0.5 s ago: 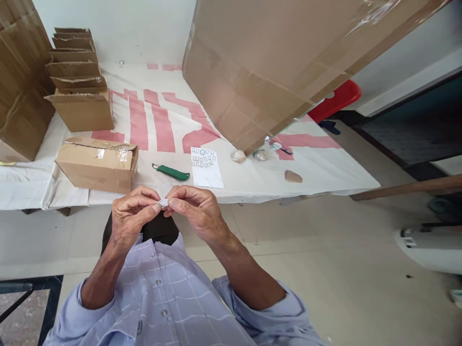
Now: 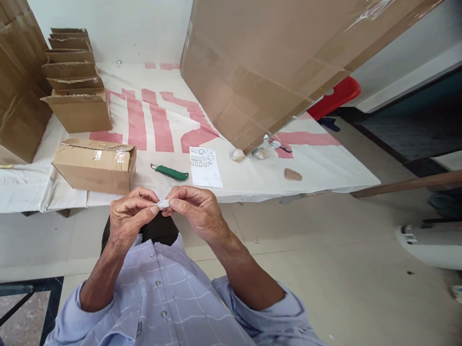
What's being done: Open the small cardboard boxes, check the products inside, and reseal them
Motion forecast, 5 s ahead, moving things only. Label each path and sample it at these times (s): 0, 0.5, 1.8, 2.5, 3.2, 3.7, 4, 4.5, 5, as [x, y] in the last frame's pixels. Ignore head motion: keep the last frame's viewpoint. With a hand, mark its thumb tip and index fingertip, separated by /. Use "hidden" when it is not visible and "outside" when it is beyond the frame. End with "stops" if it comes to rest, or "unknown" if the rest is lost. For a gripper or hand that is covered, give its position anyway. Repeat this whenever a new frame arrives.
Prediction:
small white label sticker: [163, 204] [168, 202] [220, 155] [218, 159] [217, 168] [218, 168] [218, 168] [223, 160] [217, 160]
left hand: [160, 207]/[160, 212] [164, 205]/[163, 209] [212, 183]/[213, 187] [213, 183]/[213, 187] [219, 172]/[217, 170] [218, 173]/[216, 170] [216, 177]/[217, 171] [204, 188]/[213, 179] [202, 190]/[212, 183]
right hand: [168, 201]/[167, 209] [177, 197]/[175, 205] [222, 156]/[216, 160] [220, 159]/[215, 162] [217, 170]/[212, 173] [218, 168]/[215, 173] [219, 167]/[218, 172] [223, 160]/[224, 165] [216, 161]/[219, 163]

